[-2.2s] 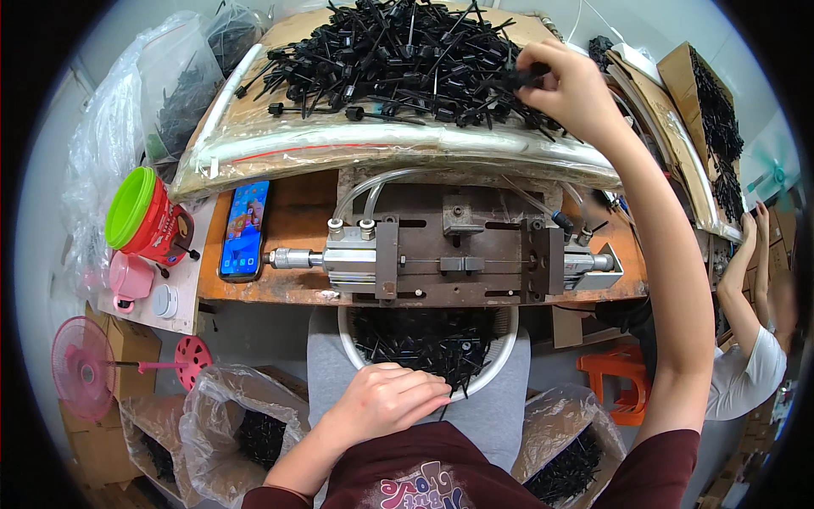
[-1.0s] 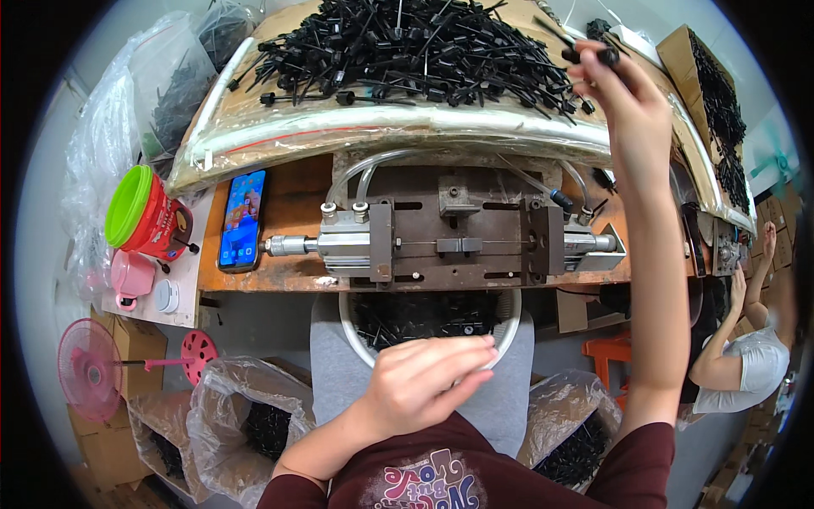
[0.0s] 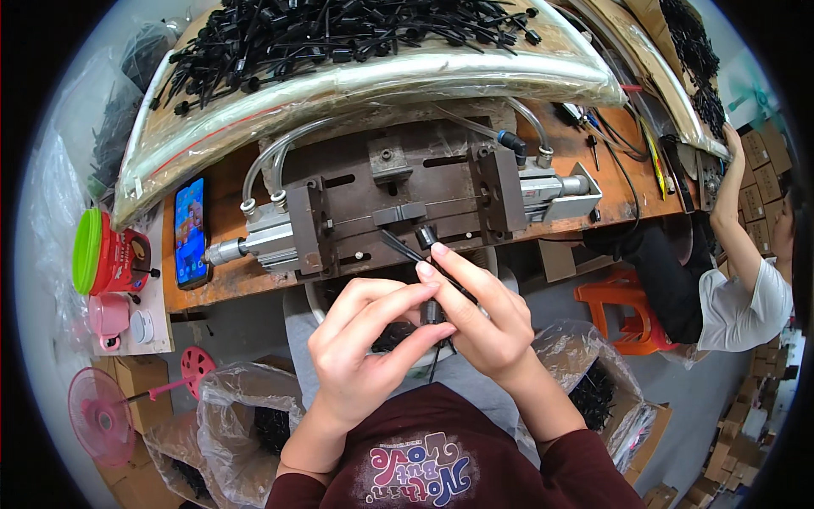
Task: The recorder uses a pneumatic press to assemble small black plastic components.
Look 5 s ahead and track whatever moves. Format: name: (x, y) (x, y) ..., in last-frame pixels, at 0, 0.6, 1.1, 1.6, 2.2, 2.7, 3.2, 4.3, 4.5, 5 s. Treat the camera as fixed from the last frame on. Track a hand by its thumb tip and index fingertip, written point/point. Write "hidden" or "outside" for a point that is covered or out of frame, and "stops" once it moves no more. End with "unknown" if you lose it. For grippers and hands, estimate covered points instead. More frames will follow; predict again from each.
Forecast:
bunch of black plastic stems: (422, 252) (640, 199) (633, 223) (506, 259) (473, 254) (502, 274) (636, 200) (452, 265) (493, 258) (520, 270)
black plastic stem with cap: (431, 305) (398, 261) (402, 209) (399, 203) hidden hidden hidden hidden hidden hidden
black plastic stem with cap: hidden hidden hidden hidden (425, 264) (400, 207) (400, 204) hidden hidden hidden
black plastic stem with cap: hidden hidden hidden hidden hidden hidden hidden (455, 255) (398, 225) (403, 206)
left hand: (442, 327)/(429, 285) (416, 323)/(407, 297) (414, 285)/(411, 264) (414, 277)/(410, 253) (456, 331)/(463, 301) (416, 282)/(409, 261) (417, 272)/(410, 255) (455, 320)/(456, 292) (425, 300)/(419, 269) (422, 279)/(415, 260)
right hand: (441, 298)/(433, 262) (641, 230)/(644, 211) (637, 248)/(640, 226) (521, 294)/(521, 265) (484, 292)/(482, 263) (532, 286)/(513, 273) (631, 218)/(637, 208) (465, 301)/(464, 278) (502, 284)/(502, 262) (529, 296)/(532, 263)

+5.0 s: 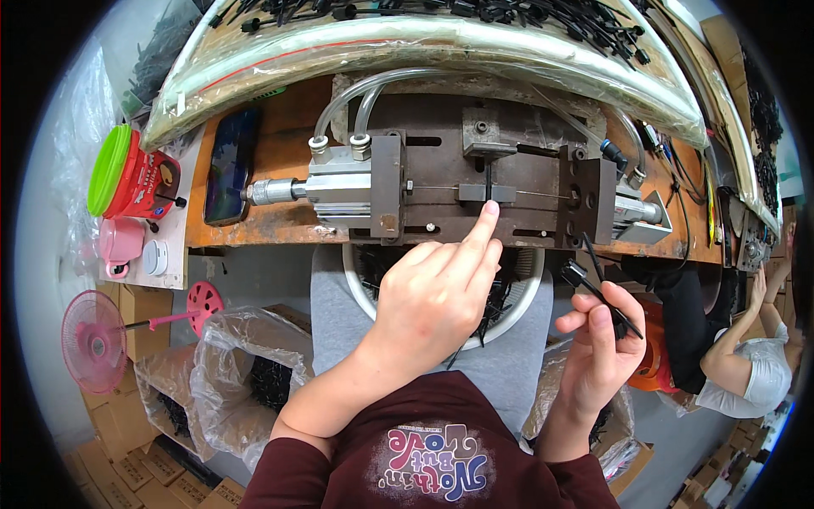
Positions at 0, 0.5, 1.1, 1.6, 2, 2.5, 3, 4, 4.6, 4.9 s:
bunch of black plastic stems: (591, 285) (581, 300) hidden hidden hidden hidden hidden hidden hidden hidden
black plastic stem with cap: hidden hidden (538, 242) (489, 183) (490, 181) hidden hidden hidden hidden hidden
black plastic stem with cap: hidden hidden (608, 291) (632, 306) (590, 290) (514, 213) (490, 179) hidden hidden hidden
left hand: (489, 268)/(488, 246) (487, 266)/(487, 240) (508, 330)/(534, 300) (487, 264)/(487, 242) (487, 263)/(489, 243) (476, 355)/(478, 328) (480, 376)/(480, 348) (468, 383)/(469, 365) stops
right hand: (594, 313)/(604, 281) (605, 297)/(591, 285) (589, 268)/(573, 260) (640, 357)/(646, 249) (525, 341)/(574, 302) (501, 287)/(511, 264) (484, 263)/(492, 244) outside outside outside

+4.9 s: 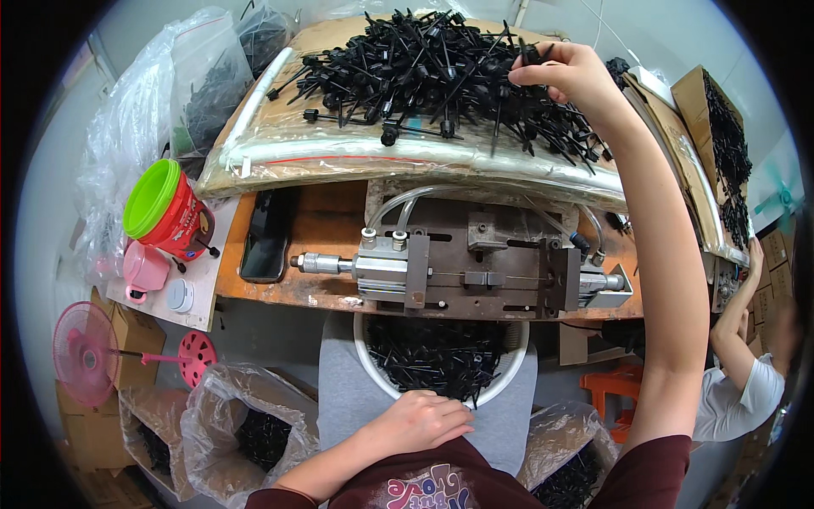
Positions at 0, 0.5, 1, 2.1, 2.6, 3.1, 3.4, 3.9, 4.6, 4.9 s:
bunch of black plastic stems: (532, 56) (581, 60) (568, 158) (564, 328) (574, 334) (563, 338) (563, 337) (544, 339) (565, 333) (567, 333)
black plastic stem with cap: hidden hidden hidden (497, 347) (486, 277) (487, 270) (487, 276) hidden hidden hidden
black plastic stem with cap: hidden hidden hidden hidden hidden hidden hidden (524, 363) (486, 270) (487, 269)
left hand: (467, 430)/(466, 419) (468, 429)/(468, 418) (475, 395)/(476, 362) (489, 380)/(481, 348) (491, 342)/(480, 323) (491, 332)/(481, 317) (493, 342)/(484, 327) (498, 403)/(508, 380) (484, 331)/(485, 314) (483, 333)/(484, 311)
right hand: (515, 78)/(520, 72) (558, 65)/(560, 63) (573, 147)/(555, 147) (578, 325)/(562, 313) (586, 334)/(576, 319) (577, 337)/(565, 325) (567, 335)/(556, 326) (553, 334)/(537, 330) (582, 331)/(563, 309) (579, 331)/(562, 309)

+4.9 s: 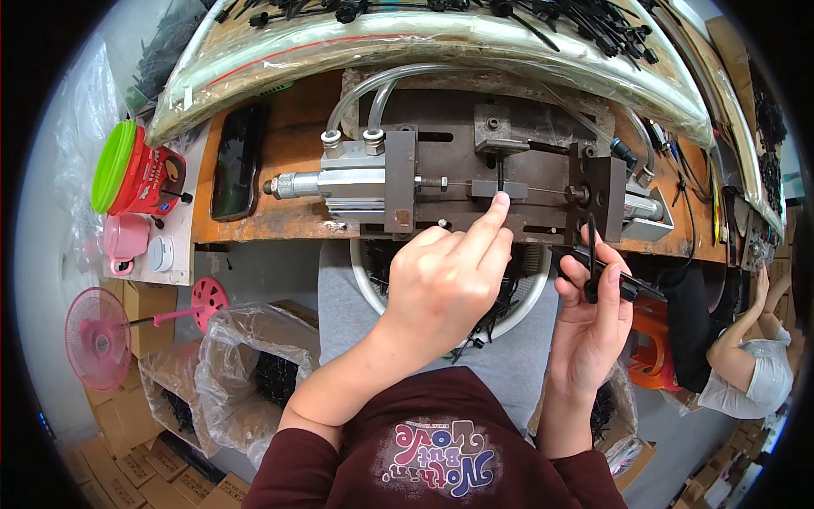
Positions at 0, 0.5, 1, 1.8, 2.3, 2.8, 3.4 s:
bunch of black plastic stems: (603, 270) (562, 276) (574, 306) (572, 307) hidden hidden hidden
black plastic stem with cap: hidden (537, 230) (501, 179) (499, 209) hidden hidden hidden
black plastic stem with cap: hidden hidden hidden (558, 263) (502, 183) (501, 177) (489, 248)
black plastic stem with cap: hidden hidden hidden hidden (610, 295) (592, 309) (537, 244)
left hand: (497, 261)/(498, 234) (528, 306)/(540, 281) (494, 262)/(499, 236) (514, 343)/(525, 322) (503, 267)/(502, 240) (501, 261)/(498, 235) (481, 327)/(486, 301)
right hand: (619, 270)/(598, 237) (568, 272)/(548, 242) (568, 284)/(556, 278) (539, 282)/(523, 288) (660, 326)/(594, 237) (546, 361)/(607, 284) (513, 304)/(527, 288)

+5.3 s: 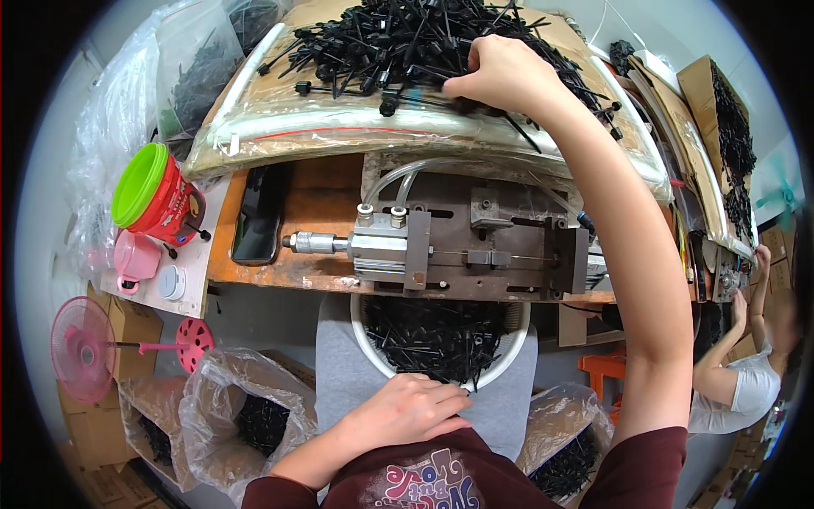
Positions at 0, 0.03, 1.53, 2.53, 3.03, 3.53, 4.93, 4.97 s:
bunch of black plastic stems: (466, 74) (464, 73) (484, 359) (565, 322) (570, 350) (558, 352) (547, 347) (547, 349)
black plastic stem with cap: hidden hidden hidden (462, 288) (488, 251) (488, 249) hidden hidden
left hand: (465, 425)/(462, 405) (464, 425)/(462, 405) (472, 366)/(482, 332) (450, 337)/(460, 301) (480, 318)/(486, 298) (480, 316)/(486, 296) (479, 322)/(485, 304) (481, 320)/(485, 304)
right hand: (446, 91)/(478, 79) (449, 90)/(478, 80) (492, 394)/(487, 373) (551, 331)/(545, 346) (574, 337)/(552, 359) (563, 334)/(541, 354) (552, 320)/(537, 338) (551, 323)/(536, 339)

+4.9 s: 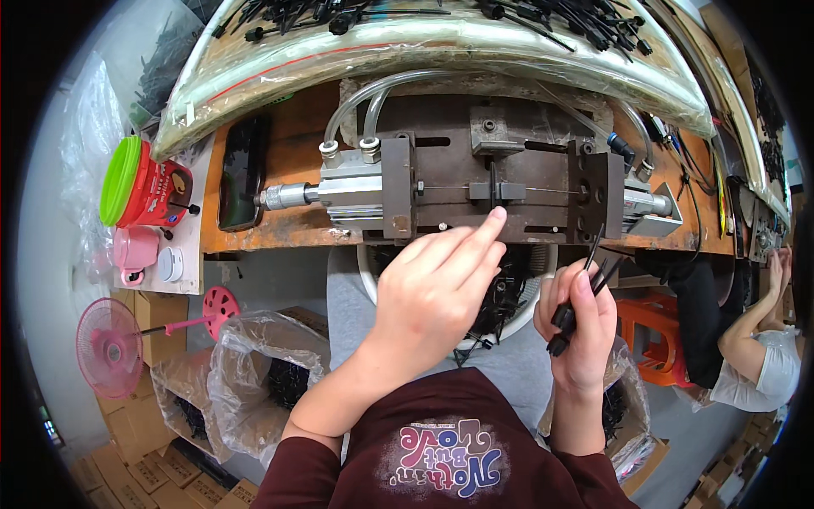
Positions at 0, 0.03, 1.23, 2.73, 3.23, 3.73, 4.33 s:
bunch of black plastic stems: (575, 305) (575, 308) (565, 316) (560, 330) (562, 332) (565, 296) (560, 320)
black plastic stem with cap: hidden hidden hidden hidden hidden (547, 286) (499, 180)
left hand: (492, 273)/(497, 251) (494, 270)/(497, 250) (498, 262)/(501, 240) (494, 266)/(500, 242) (506, 297)/(508, 262) (511, 354)/(534, 326) (496, 263)/(504, 235)
right hand: (581, 272)/(563, 294) (579, 275)/(561, 295) (567, 286)/(549, 309) (593, 282)/(552, 315) (614, 281)/(570, 314) (574, 264)/(535, 301) (579, 284)/(551, 304)

